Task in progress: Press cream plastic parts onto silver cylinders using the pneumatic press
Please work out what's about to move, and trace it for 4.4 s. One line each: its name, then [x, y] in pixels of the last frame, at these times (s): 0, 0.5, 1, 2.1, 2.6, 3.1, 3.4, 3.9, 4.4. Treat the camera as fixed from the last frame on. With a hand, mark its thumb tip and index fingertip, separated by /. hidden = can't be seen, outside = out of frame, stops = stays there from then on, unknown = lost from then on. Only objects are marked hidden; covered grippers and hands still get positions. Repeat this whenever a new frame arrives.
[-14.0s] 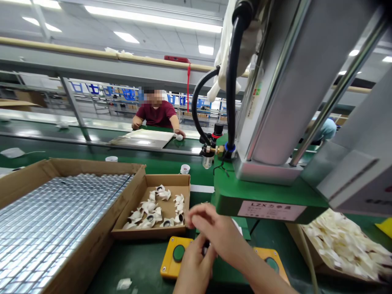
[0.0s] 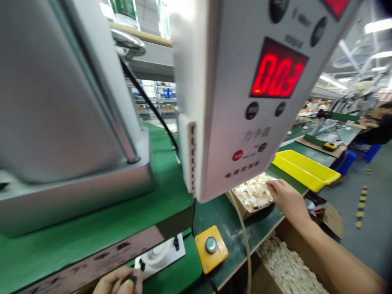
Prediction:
stack of silver cylinders: hidden [143, 263] outside hidden hidden outside outside hidden hidden
cream plastic fan part: hidden [202, 233] [150, 260] [147, 268] [147, 268] [147, 268] [146, 263] [84, 293] hidden
right hand: [268, 187]/[266, 185] [211, 221]/[205, 219] [168, 236]/[164, 241] [210, 247]/[205, 242] [212, 269]/[206, 255] [203, 267]/[196, 242] [153, 255]/[157, 255] outside [128, 289]/[111, 292]

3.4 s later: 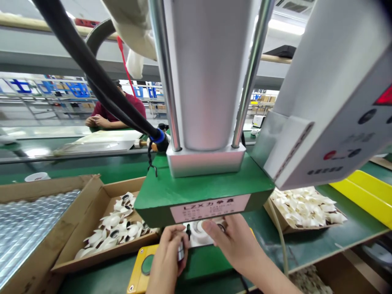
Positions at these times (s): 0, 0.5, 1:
cream plastic fan part: [201, 228] [165, 231] hidden
left hand: [184, 231]/[185, 233] [197, 246]/[198, 238] [187, 242]/[191, 253]
right hand: [206, 224]/[206, 226] [162, 241]/[164, 232] [190, 240]/[181, 237]

